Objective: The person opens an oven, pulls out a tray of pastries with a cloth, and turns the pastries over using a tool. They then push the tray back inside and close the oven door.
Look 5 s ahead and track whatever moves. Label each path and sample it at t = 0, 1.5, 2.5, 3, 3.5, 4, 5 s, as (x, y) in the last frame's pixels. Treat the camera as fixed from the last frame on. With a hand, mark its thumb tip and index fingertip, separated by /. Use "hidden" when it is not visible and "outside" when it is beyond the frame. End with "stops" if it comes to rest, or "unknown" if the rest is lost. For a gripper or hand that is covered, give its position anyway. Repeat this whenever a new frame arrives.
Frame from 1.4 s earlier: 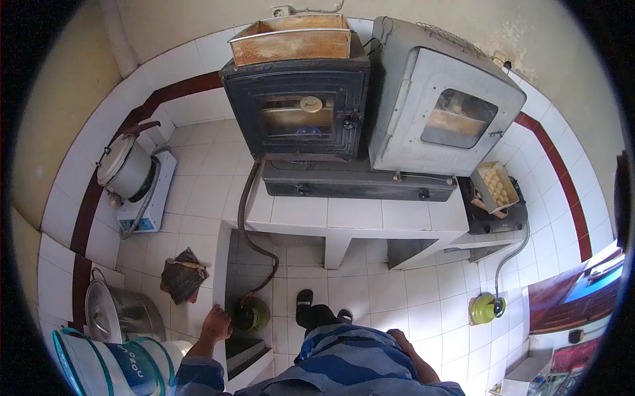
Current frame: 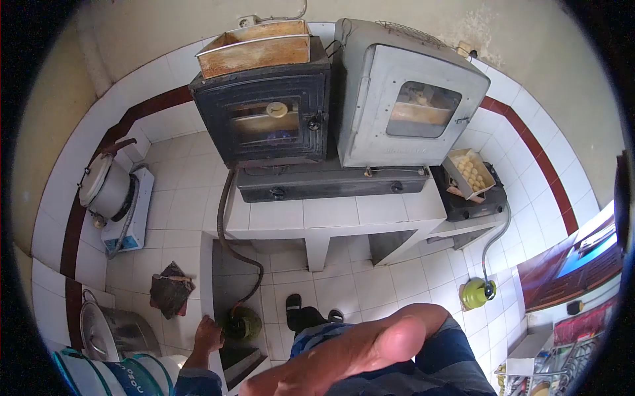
right hand: (402, 290)/outside (389, 316)/(391, 315) (373, 333)/(372, 331) stops

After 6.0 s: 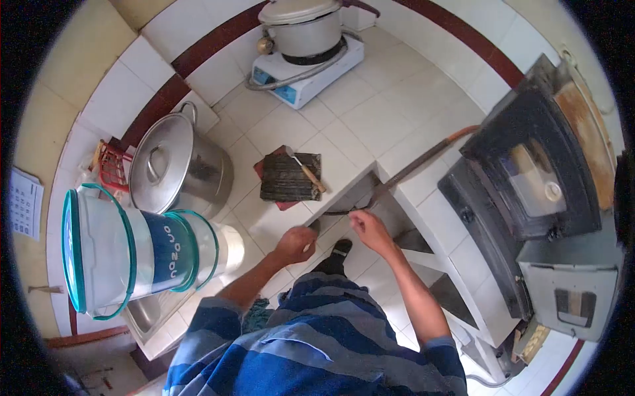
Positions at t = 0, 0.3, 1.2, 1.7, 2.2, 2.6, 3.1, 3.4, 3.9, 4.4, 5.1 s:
dark striped cloth: (289, 178) (289, 177) (321, 134) (380, 161) (391, 228) (399, 243) (416, 265) (421, 280) (444, 242) (467, 208) (483, 200)
metal tool with wooden handle: (306, 169) (305, 169) (453, 173) (554, 258) (563, 248) (561, 247) (500, 268) (474, 278) (532, 227) (542, 200) (541, 217)
black oven door with window: (526, 181) (526, 181) (526, 181) (526, 181) (535, 181) (540, 188) (522, 191) (505, 190) (477, 93) stops
left hand: (309, 247)/(308, 243) (279, 191)/(265, 179) (286, 132)/(305, 126) (359, 157)/(383, 157) (378, 214)/(400, 220) (391, 228)/(413, 236) (413, 251)/(430, 264) (424, 268)/(440, 278) (439, 228)/(457, 238) (462, 184)/(487, 200) (486, 175)/(509, 186)
right hand: (354, 224)/(353, 219) (318, 192)/(319, 177) (455, 188)/(461, 182) (543, 253)/(545, 249) (558, 238)/(553, 241) (551, 255)/(551, 250) (504, 291)/(508, 285) (490, 307)/(494, 298) (533, 271)/(546, 256) (544, 234)/(552, 218) (552, 242)/(553, 233)

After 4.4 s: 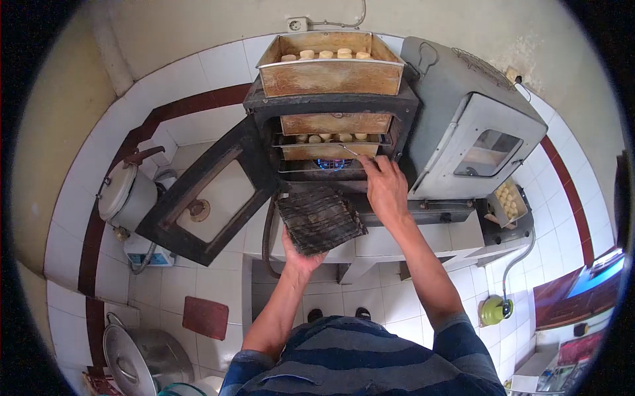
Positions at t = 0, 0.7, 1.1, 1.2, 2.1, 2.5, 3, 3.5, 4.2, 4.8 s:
dark striped cloth: (319, 221) (317, 206) (318, 208) (314, 203) (332, 220) (337, 231) stops
metal tool with wooden handle: (354, 153) (356, 168) (363, 194) (364, 196) (387, 165) (368, 164) (369, 163) (357, 171) (350, 165) (352, 149)
metal baking tray of round pastries: (329, 148) (328, 157) (330, 168) (330, 169) (336, 180) (339, 188) stops
small round pastry: hidden (320, 156) (320, 156) (320, 156) (320, 156) (320, 156) (320, 156) (328, 178) (325, 161) (324, 161)
left hand: (285, 219)/(314, 207) (287, 198)/(313, 182) (295, 203)/(314, 183) (297, 202)/(314, 183) (324, 210)/(329, 206) (329, 225)/(332, 221) stops
right hand: (374, 174)/(365, 158) (374, 176)/(369, 169) (384, 200)/(379, 192) (387, 204)/(383, 195) (409, 179)/(405, 173) (386, 171)/(387, 169) (387, 171)/(387, 168) (377, 176)/(371, 173) (364, 164)/(368, 166) (374, 159)/(366, 150)

